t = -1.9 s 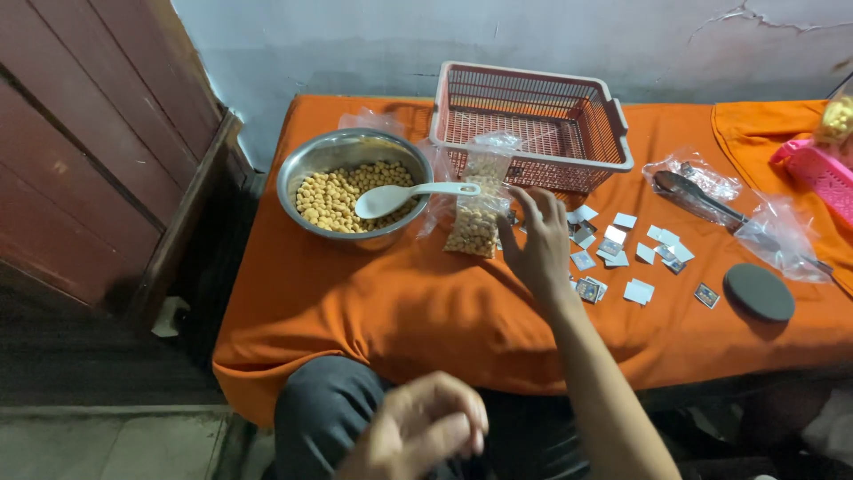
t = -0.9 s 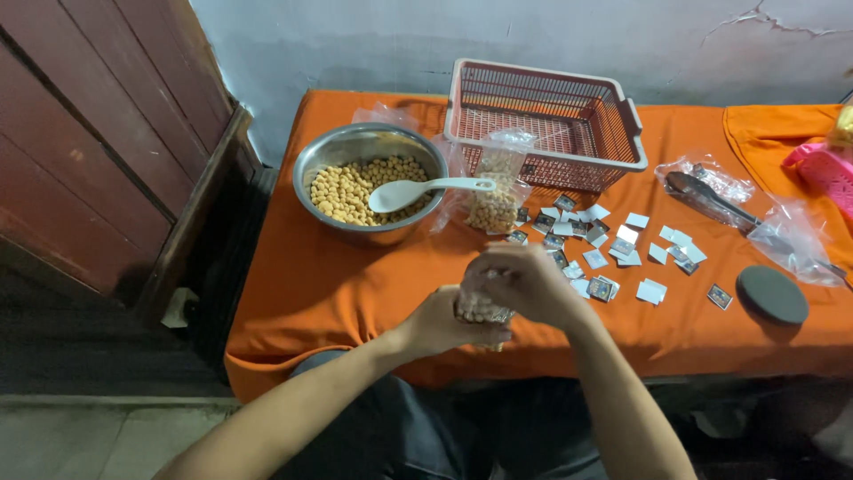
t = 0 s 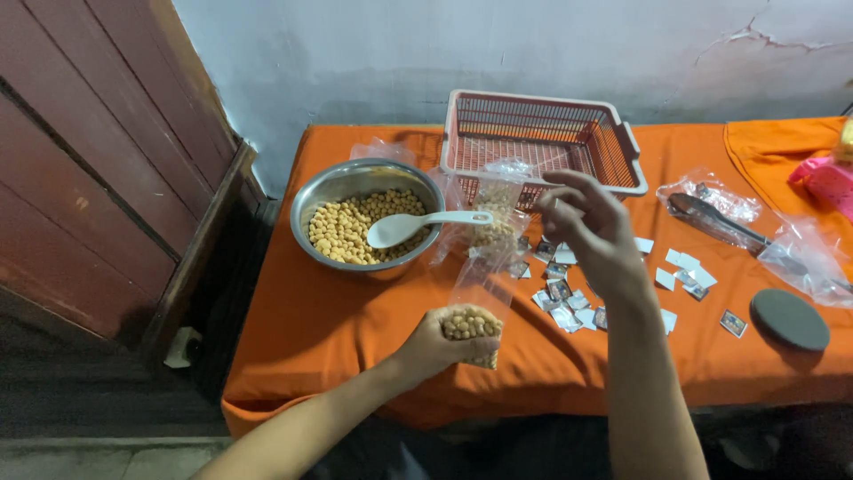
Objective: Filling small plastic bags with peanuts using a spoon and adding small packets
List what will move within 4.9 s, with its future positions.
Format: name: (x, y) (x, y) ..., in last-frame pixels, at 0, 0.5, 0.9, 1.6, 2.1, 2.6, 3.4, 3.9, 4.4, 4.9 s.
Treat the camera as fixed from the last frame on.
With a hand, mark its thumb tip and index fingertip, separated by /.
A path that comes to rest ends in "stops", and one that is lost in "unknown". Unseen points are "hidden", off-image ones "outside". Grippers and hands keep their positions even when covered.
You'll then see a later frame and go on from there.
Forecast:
small clear bag of peanuts: (475, 324) (484, 316) (492, 303) (484, 294) (483, 299) (486, 301) (485, 304) (488, 301) (486, 306) (492, 309)
left hand: (499, 348)/(496, 326) (514, 344)/(509, 320) (499, 295)/(497, 274) (471, 265)/(472, 254) (472, 273)/(478, 270) (486, 280)/(478, 250) (489, 283)/(490, 265) (496, 287)/(487, 260) (495, 280)/(489, 269) (489, 292)/(480, 278)
right hand: (543, 226)/(534, 185) (554, 227)/(547, 198) (493, 276)/(495, 278) (520, 272)/(513, 257) (504, 285)/(509, 245) (505, 282)/(507, 267) (493, 303)/(488, 297) (500, 285)/(500, 261) (501, 295)/(496, 282) (501, 294)/(504, 287)

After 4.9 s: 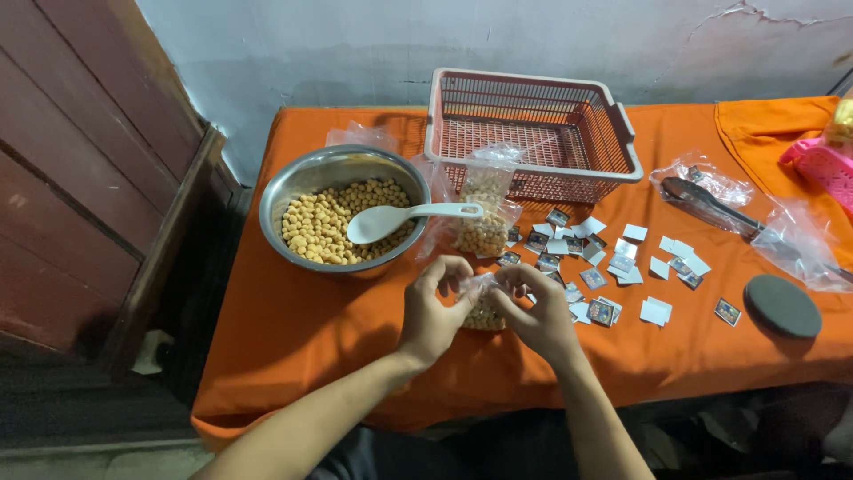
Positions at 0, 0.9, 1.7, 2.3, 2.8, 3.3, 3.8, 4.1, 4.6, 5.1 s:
small square printed packet: hidden hidden hidden hidden hidden hidden hidden (531, 318) (510, 306) (491, 296)
left hand: (480, 288)/(470, 274) (483, 292)/(495, 266) (488, 316)/(492, 305) (497, 325)/(493, 304) (493, 322)/(491, 299) (490, 323)/(491, 300) (490, 324)/(490, 298) (487, 326)/(489, 299) stops
right hand: (492, 290)/(496, 281) (494, 296)/(493, 281) (505, 300)/(498, 301) (523, 331)/(505, 314) (556, 284)/(566, 274) (548, 293)/(546, 290) (547, 291)/(547, 290) (521, 322)/(518, 316) (489, 308)/(493, 308) (490, 311)/(489, 281)

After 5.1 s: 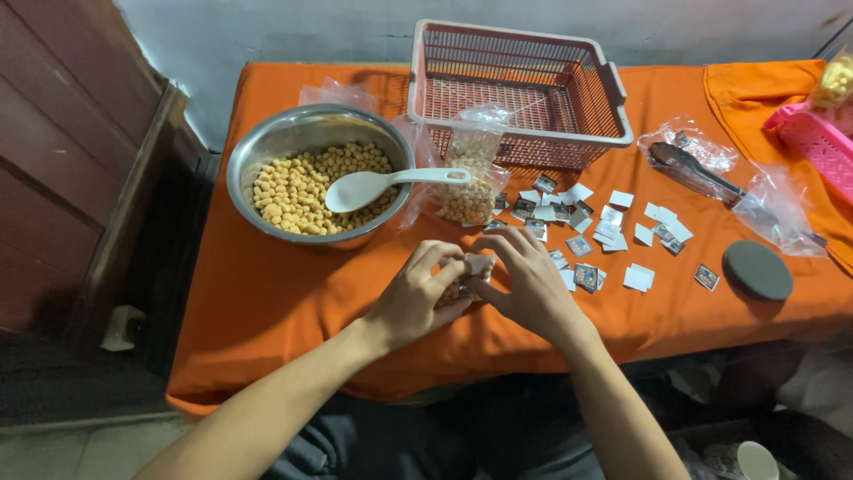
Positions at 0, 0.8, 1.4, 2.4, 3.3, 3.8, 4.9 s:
small clear bag of peanuts: (464, 279) (571, 97) (561, 126) (566, 137) hidden hidden hidden
small clear bag of peanuts: (471, 199) (471, 199) (471, 199) (471, 199) (478, 225) (465, 301) (469, 306)
small square printed packet: (477, 267) (564, 95) hidden hidden hidden hidden hidden
left hand: (469, 303)/(470, 267) (456, 296)/(450, 275) (454, 291)/(447, 277) (455, 290)/(448, 278) (469, 299)/(439, 235) (489, 307)/(478, 298) (487, 308)/(487, 306)
right hand: (475, 282)/(475, 251) (582, 111)/(583, 84) (590, 118)/(570, 119) (581, 128)/(569, 136) (501, 218)/(495, 208) (462, 272)/(450, 251) (497, 231)/(490, 170)

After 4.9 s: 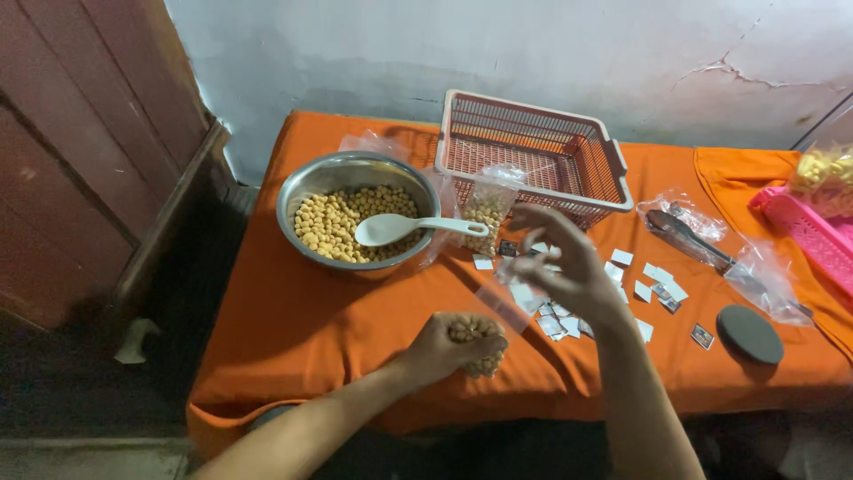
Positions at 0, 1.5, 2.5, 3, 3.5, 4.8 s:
small clear bag of peanuts: (480, 341) (473, 333) (472, 331) (473, 330) (475, 332) (474, 309)
left hand: (500, 342)/(500, 341) (472, 269)/(472, 265) (464, 283)/(465, 271) (480, 286)/(484, 264) (469, 289)/(473, 265) (470, 265)/(469, 256)
right hand: (516, 270)/(512, 217) (505, 264)/(499, 262) (487, 299)/(491, 268) (495, 281)/(488, 264) (482, 290)/(476, 287) (473, 276)/(477, 275)

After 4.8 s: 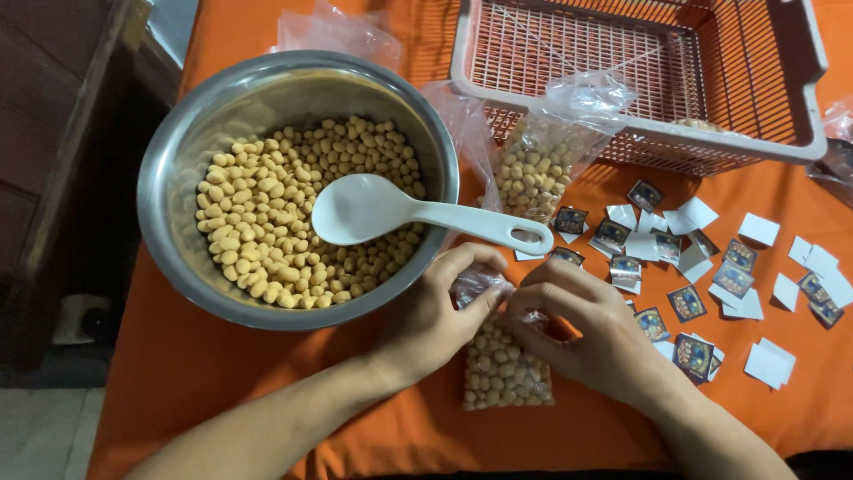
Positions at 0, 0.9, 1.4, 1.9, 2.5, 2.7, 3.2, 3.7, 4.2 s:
small clear bag of peanuts: (505, 357) (506, 354) (508, 355) (514, 354) (515, 355) (513, 358) (513, 360) (515, 373) (532, 388)
left hand: (503, 287)/(502, 273) (504, 281)/(507, 271) (507, 300)/(501, 261) (497, 305)/(503, 282) (510, 320)/(513, 281) (522, 316)/(510, 269) (505, 315)/(521, 288) (509, 341)/(523, 328) (533, 424)/(528, 357)
right hand: (508, 317)/(514, 314) (532, 305)/(520, 278) (518, 309)/(517, 298) (523, 294)/(526, 296) (526, 297)/(527, 296) (520, 311)/(523, 294) (528, 317)/(526, 310) (535, 344)/(529, 344) (552, 363)/(541, 370)

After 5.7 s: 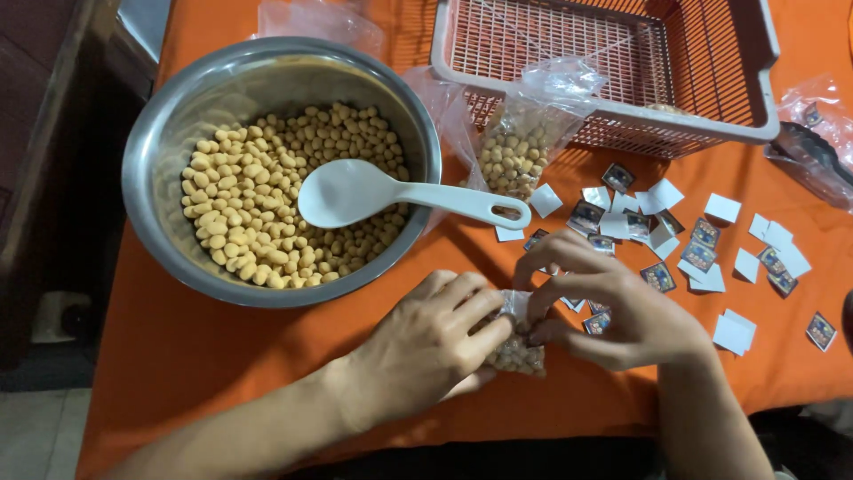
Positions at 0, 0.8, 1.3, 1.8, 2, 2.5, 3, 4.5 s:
small clear bag of peanuts: (516, 341) (517, 343) (515, 357) (744, 38) (677, 73) (662, 77) stops
small clear bag of peanuts: (520, 149) (520, 149) (520, 149) (520, 149) (520, 149) (520, 149) (535, 166) (504, 344)
small square printed packet: hidden (512, 349) hidden hidden hidden (671, 69) stops
left hand: (486, 363)/(497, 324) (488, 366)/(517, 308) (507, 325)/(492, 254) (500, 313)/(485, 258) (501, 321)/(484, 271) (500, 325)/(500, 263) (505, 202)/(468, 167) (538, 346)/(544, 312)
right hand: (540, 326)/(535, 327) (507, 335)/(505, 305) (509, 376)/(489, 299) (722, 62)/(747, 6) (681, 78)/(663, 60) (554, 163)/(561, 156) (559, 176)/(561, 173) (518, 285)/(493, 215)

